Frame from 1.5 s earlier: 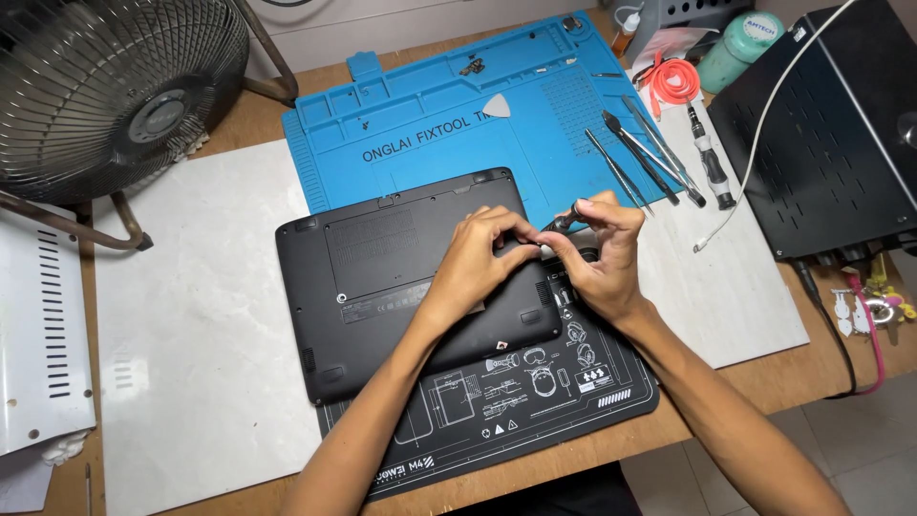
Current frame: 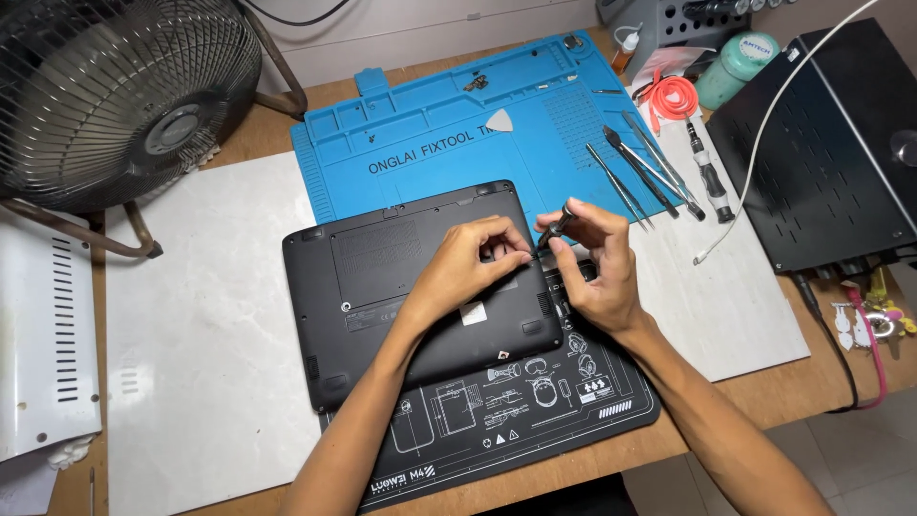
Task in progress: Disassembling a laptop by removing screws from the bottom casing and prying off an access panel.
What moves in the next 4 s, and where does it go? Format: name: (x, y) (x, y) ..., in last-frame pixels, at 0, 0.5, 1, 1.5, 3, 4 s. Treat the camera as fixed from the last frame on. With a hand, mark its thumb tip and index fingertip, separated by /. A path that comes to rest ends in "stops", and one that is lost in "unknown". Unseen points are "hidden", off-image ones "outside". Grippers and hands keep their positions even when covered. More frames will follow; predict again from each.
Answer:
black precision screwdriver: (555, 228) (553, 232) (553, 233) (538, 237) (467, 249) (458, 262)
left hand: (526, 261)/(525, 255) (518, 236)/(519, 240) (523, 253)/(523, 242) (520, 251)/(518, 242) (423, 198)/(433, 206) (377, 180)/(380, 176)
right hand: (550, 241)/(569, 209) (541, 245)/(567, 211) (541, 246)/(569, 211) (529, 253)/(541, 222) (464, 268)/(481, 227) (457, 272)/(461, 247)

